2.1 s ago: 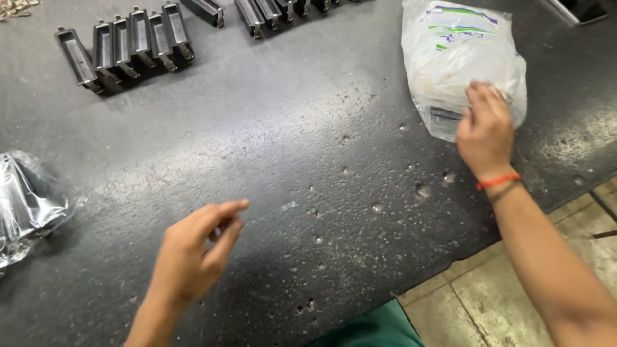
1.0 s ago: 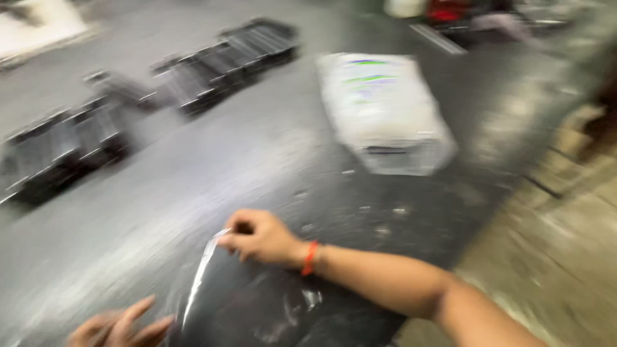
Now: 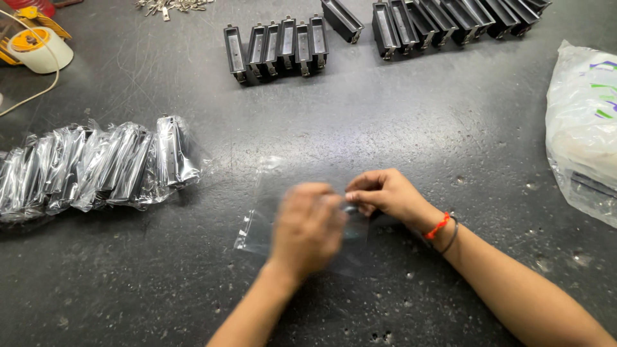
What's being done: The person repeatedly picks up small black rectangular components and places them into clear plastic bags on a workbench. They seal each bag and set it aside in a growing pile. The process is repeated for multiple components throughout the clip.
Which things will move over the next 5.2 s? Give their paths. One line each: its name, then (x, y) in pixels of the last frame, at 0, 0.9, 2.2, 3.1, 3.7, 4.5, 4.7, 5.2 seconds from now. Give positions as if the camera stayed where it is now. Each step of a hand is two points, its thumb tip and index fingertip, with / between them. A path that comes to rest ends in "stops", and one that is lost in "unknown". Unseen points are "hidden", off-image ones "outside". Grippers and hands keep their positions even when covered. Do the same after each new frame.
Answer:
clear plastic bag: (299, 214) (307, 225) (311, 213) (305, 217) (295, 213) (319, 189) (319, 197) (315, 195)
left hand: (341, 208)/(337, 198) (337, 196)/(334, 199) (350, 208)/(346, 208) (328, 201)/(320, 191) (334, 205)/(337, 201) (369, 235)/(369, 221) (372, 241)/(371, 228) (333, 212)/(342, 203)
right hand: (352, 194)/(347, 190) (350, 200)/(352, 205) (354, 191)/(363, 203) (345, 207)/(350, 200) (352, 236)/(345, 217) (297, 232)/(304, 177) (303, 213)/(299, 172) (351, 291)/(337, 275)

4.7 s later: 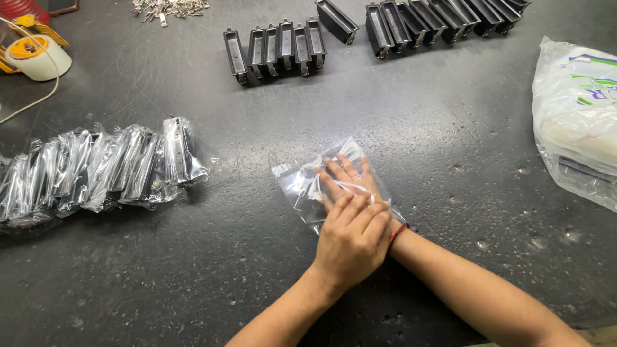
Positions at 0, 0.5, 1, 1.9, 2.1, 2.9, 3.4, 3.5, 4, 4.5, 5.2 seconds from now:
clear plastic bag: (333, 188) (329, 186) (331, 177) (315, 185) (326, 195) (399, 232) (416, 212) (404, 207) (387, 210) (378, 216) (364, 247)
black rectangular component: (337, 21) (337, 21) (334, 16) (447, 216) (417, 276) (390, 234) (399, 207) (400, 203) (390, 205) (382, 204) (358, 258)
left hand: (389, 225)/(387, 213) (348, 201)/(356, 192) (359, 218)/(366, 201) (352, 195)/(356, 183) (365, 206)/(368, 194) (426, 273)/(436, 265) (389, 246)/(388, 242) (380, 245)/(383, 243) (372, 257)/(370, 260) (340, 265)/(336, 248) (361, 252)/(358, 234)
right hand: (315, 206)/(310, 167) (371, 275)/(355, 260) (348, 57)/(349, 30) (499, 257)/(495, 245) (467, 328)/(469, 312) (401, 301)/(400, 272) (400, 247)/(401, 229) (391, 246)/(398, 231) (377, 240)/(381, 224) (454, 270)/(452, 244) (373, 252)/(362, 247)

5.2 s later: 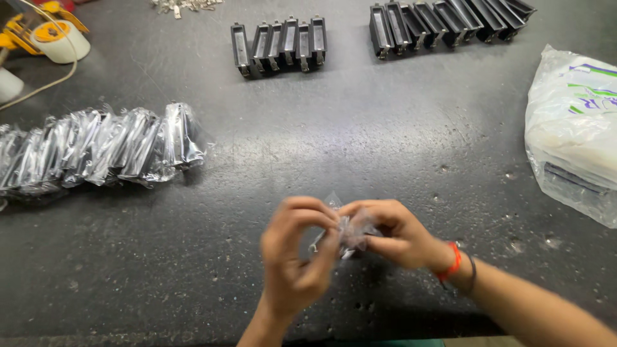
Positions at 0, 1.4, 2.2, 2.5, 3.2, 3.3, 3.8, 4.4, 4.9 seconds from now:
clear plastic bag: (342, 233) outside outside outside outside outside (247, 180) (242, 124) (206, 121)
black rectangular component: (335, 243) outside hidden hidden outside outside (246, 180) (243, 125) (207, 123)
left hand: (335, 235)/(333, 217) outside outside outside/(383, 316) outside/(367, 342) outside/(371, 328) (244, 148)/(237, 144) (242, 148)/(242, 114) (208, 132)/(196, 115)
right hand: (353, 240)/(344, 235) outside outside/(398, 338) outside/(400, 339) outside outside (384, 242)/(385, 226) (379, 255)/(380, 237) (379, 256)/(379, 239)

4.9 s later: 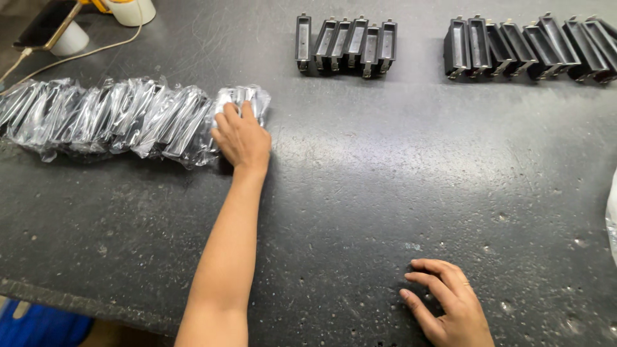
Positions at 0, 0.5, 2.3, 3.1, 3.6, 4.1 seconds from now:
clear plastic bag: (253, 111) (242, 118) (242, 119) (247, 121) (236, 120) (246, 121)
black rectangular component: (253, 113) (241, 119) (242, 119) (247, 121) (236, 120) (246, 121)
left hand: (253, 123)/(244, 103) (252, 154)/(238, 134) (248, 134)/(232, 128) (252, 147)/(238, 128) (237, 142)/(224, 149) (253, 139)/(237, 134)
right hand: (406, 294)/(410, 276) (498, 299)/(498, 279) outside (399, 192)/(399, 188) stops

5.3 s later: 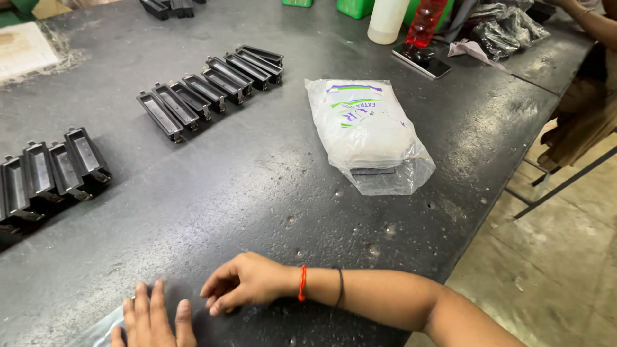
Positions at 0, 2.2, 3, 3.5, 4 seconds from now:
clear plastic bag: (121, 333) (162, 290) (179, 338) outside (172, 329)
left hand: (187, 303)/(161, 283) (179, 293)/(182, 289) (216, 296)/(217, 295) (223, 304)/(220, 310) (156, 320)/(153, 317)
right hand: (217, 308)/(204, 298) (198, 308)/(196, 302) (224, 298)/(234, 293) (230, 307)/(237, 301) (225, 285)/(231, 268)

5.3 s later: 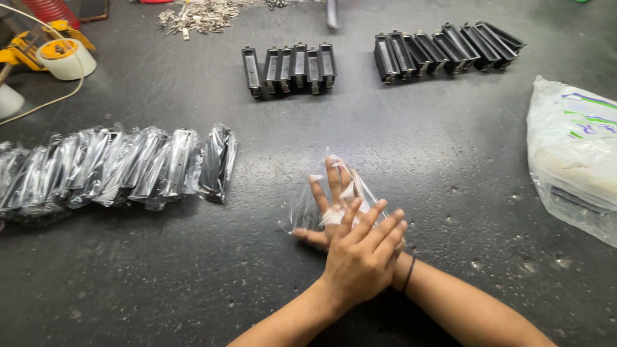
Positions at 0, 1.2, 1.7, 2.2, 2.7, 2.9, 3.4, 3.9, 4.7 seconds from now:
clear plastic bag: (333, 204) (321, 204) (308, 207) (316, 199) (310, 207) (325, 222) (392, 239) (395, 251) (387, 258)
black rectangular component: (332, 12) (332, 12) (332, 12) (349, 47) (439, 224) (419, 283) (402, 241) (422, 246) (410, 244)
left hand: (397, 242)/(401, 224) (348, 206)/(354, 188) (339, 210)/(345, 187) (342, 201)/(348, 184) (352, 203)/(356, 196) (368, 220)/(375, 214) (433, 305)/(442, 277) (361, 287)/(359, 287) (343, 297)/(354, 287)
right hand: (303, 236)/(318, 179) (389, 246)/(394, 233) (357, 101)/(361, 90) (352, 76)/(356, 68) (475, 286)/(471, 272) (444, 345)/(438, 323) (397, 305)/(393, 283) (381, 286)/(389, 274) (426, 292)/(414, 284)

